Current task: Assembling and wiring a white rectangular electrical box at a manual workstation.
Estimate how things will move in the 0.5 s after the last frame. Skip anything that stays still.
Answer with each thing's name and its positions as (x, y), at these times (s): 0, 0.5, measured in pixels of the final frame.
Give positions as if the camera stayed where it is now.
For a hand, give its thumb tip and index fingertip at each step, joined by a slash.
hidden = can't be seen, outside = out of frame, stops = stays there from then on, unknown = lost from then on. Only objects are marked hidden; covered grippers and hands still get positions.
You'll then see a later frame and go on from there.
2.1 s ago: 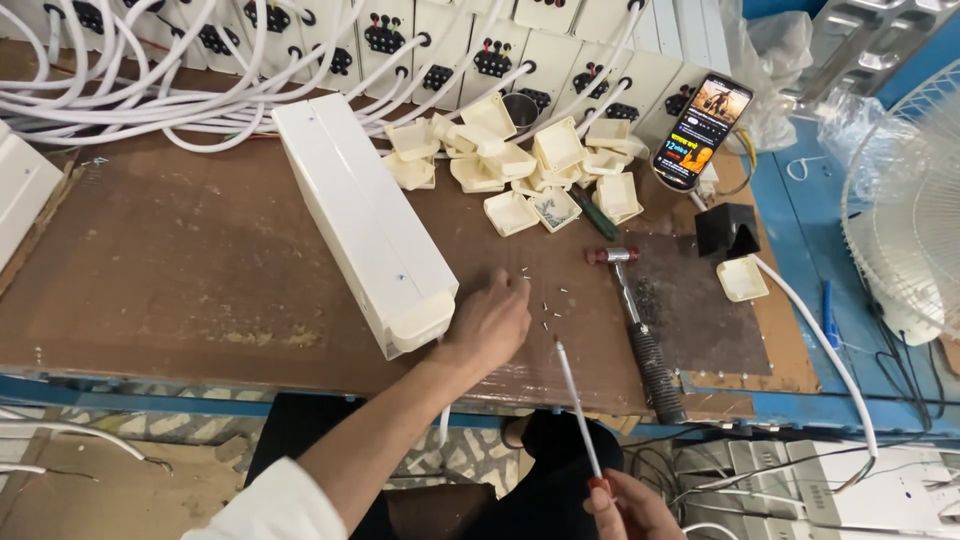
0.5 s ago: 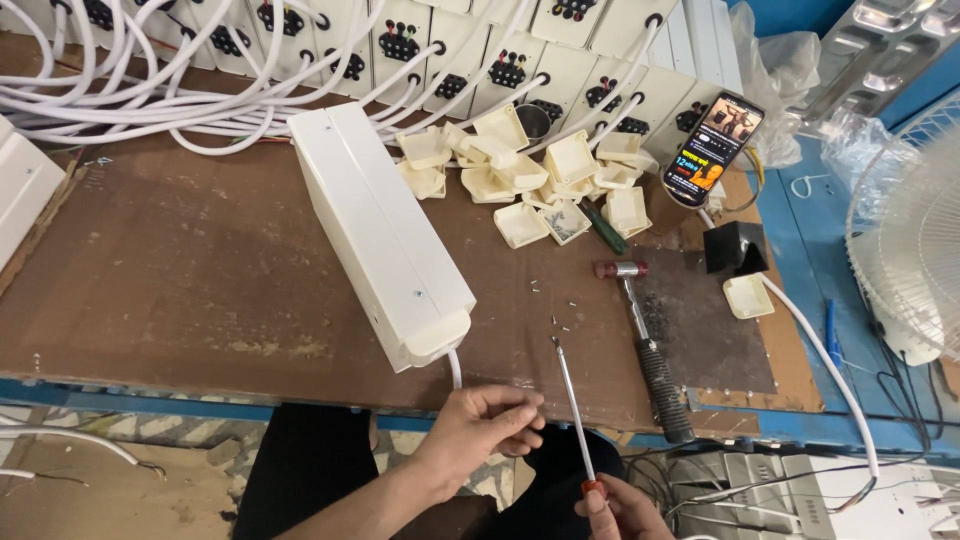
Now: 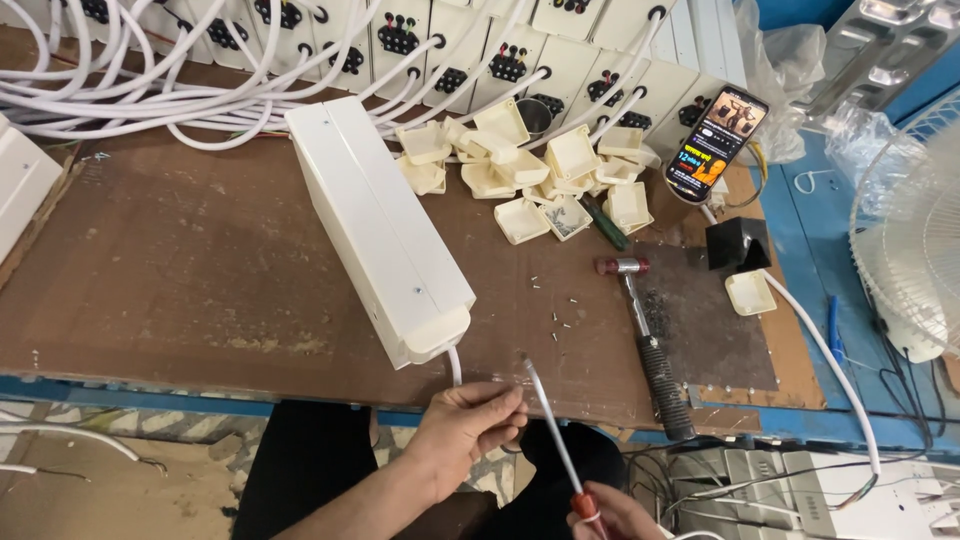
red-handled screwdriver: (569, 477) (558, 495)

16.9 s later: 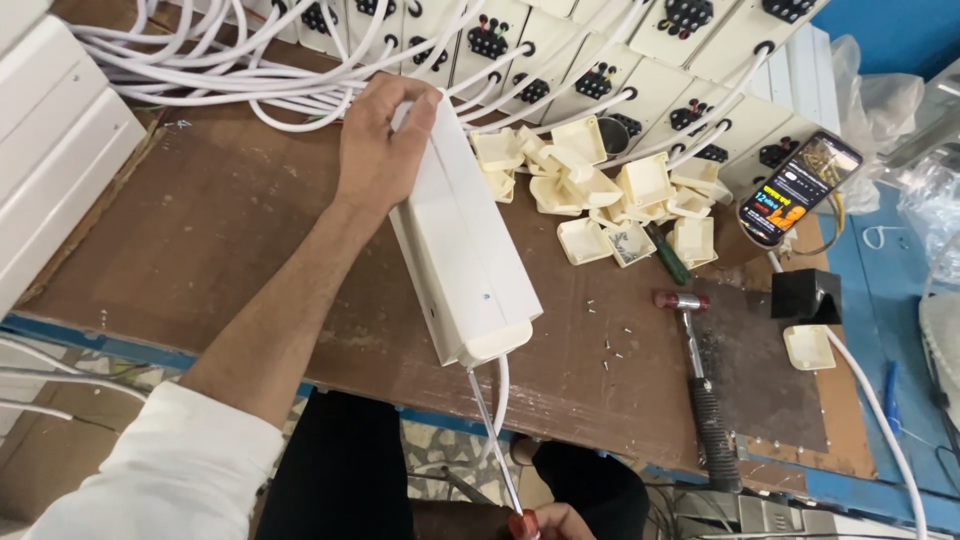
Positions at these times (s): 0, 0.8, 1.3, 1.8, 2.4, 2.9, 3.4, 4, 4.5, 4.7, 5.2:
white rectangular electrical box with cord: (454, 228) (467, 241) (503, 210) (500, 209) (500, 212) (499, 215) (501, 215) (497, 209) (505, 225) (496, 226) (495, 225)
red-handled screwdriver: hidden hidden hidden (545, 457) (567, 459) (554, 456) (541, 455) (557, 464) (553, 465) (573, 465) (602, 450)
left hand: (428, 100)/(430, 102) (457, 148)/(463, 138) (591, 328)/(580, 281) (591, 312)/(588, 272) (584, 315)/(589, 276) (579, 312)/(583, 278) (577, 308)/(587, 281) (571, 314)/(584, 279) (576, 314)/(586, 283) (567, 309)/(574, 286) (560, 310)/(567, 285)

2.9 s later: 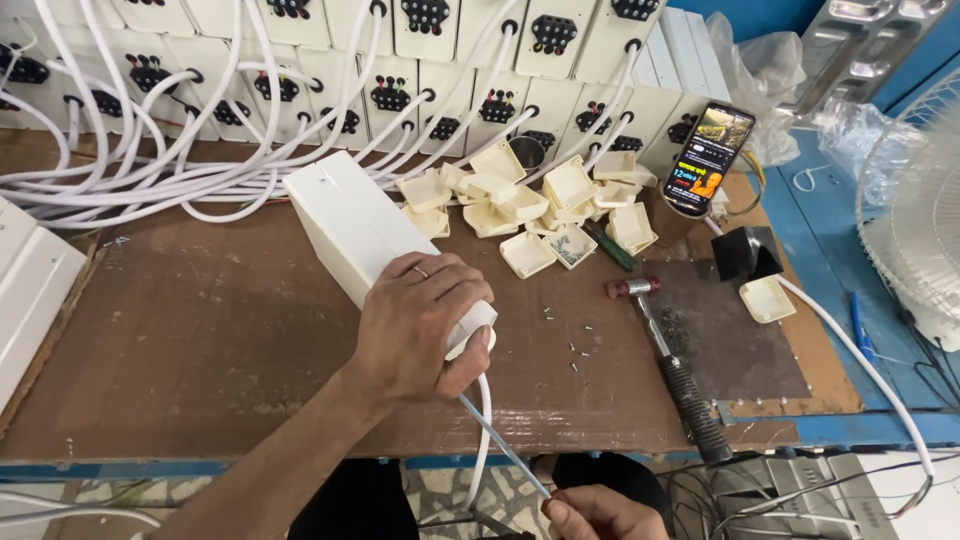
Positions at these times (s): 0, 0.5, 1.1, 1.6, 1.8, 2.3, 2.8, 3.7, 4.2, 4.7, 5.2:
red-handled screwdriver: (528, 474) (525, 474) (534, 481) (531, 483) (554, 477) (566, 457) (561, 448) (558, 445) (564, 459) stops
left hand: (481, 333)/(479, 300) (478, 330)/(482, 302) (470, 338)/(475, 302) (475, 336)/(480, 305) (466, 334)/(469, 311) (460, 336)/(466, 310) (417, 217)/(413, 202) (373, 187)/(327, 153) stops
right hand: (554, 496)/(556, 502) (543, 502)/(565, 487) (550, 505)/(570, 491) (551, 525)/(552, 490) outside/(583, 506) (584, 494)/(597, 468) (569, 487)/(592, 447) (590, 491)/(584, 478) (581, 499)/(602, 459) (600, 485)/(597, 482) (608, 465)/(588, 468)

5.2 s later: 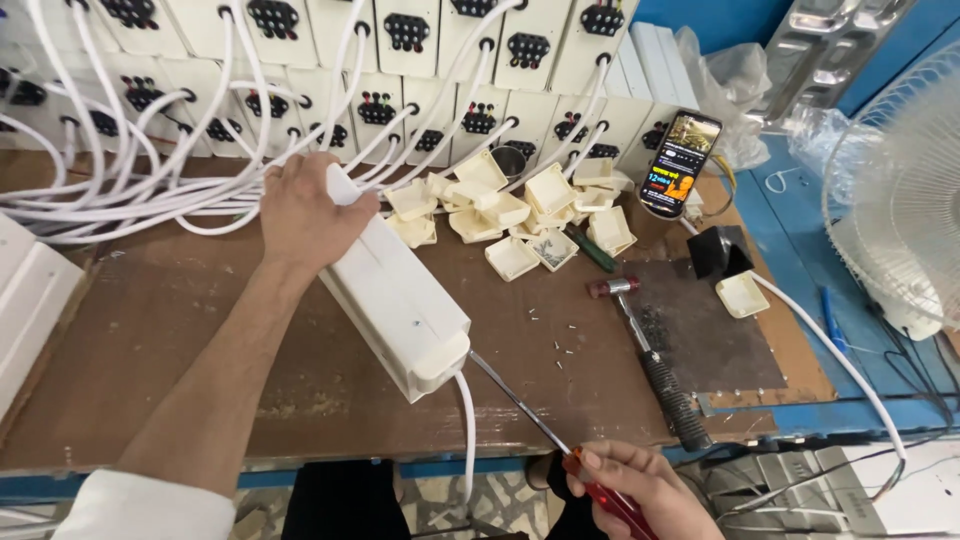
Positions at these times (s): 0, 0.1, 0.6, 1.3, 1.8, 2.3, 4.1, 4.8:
white rectangular electrical box with cord: (379, 280) (376, 279) (367, 281) (376, 285) (372, 290) (373, 286) (397, 372) (880, 432)
red-handled screwdriver: (558, 445) (557, 445) (624, 391) (614, 361) stops
left hand: (367, 199)/(329, 163) (366, 197)/(327, 165) (337, 185)/(312, 161) (336, 191)/(318, 169) (335, 195)/(319, 174) (335, 193)/(318, 169) (339, 312)/(355, 283) outside
right hand: (596, 455)/(576, 459) (587, 450)/(578, 459) (632, 419)/(643, 406) (534, 400)/(530, 391) (443, 364)/(431, 393) (438, 371)/(439, 391) (442, 522)/(485, 455) outside/(793, 453)

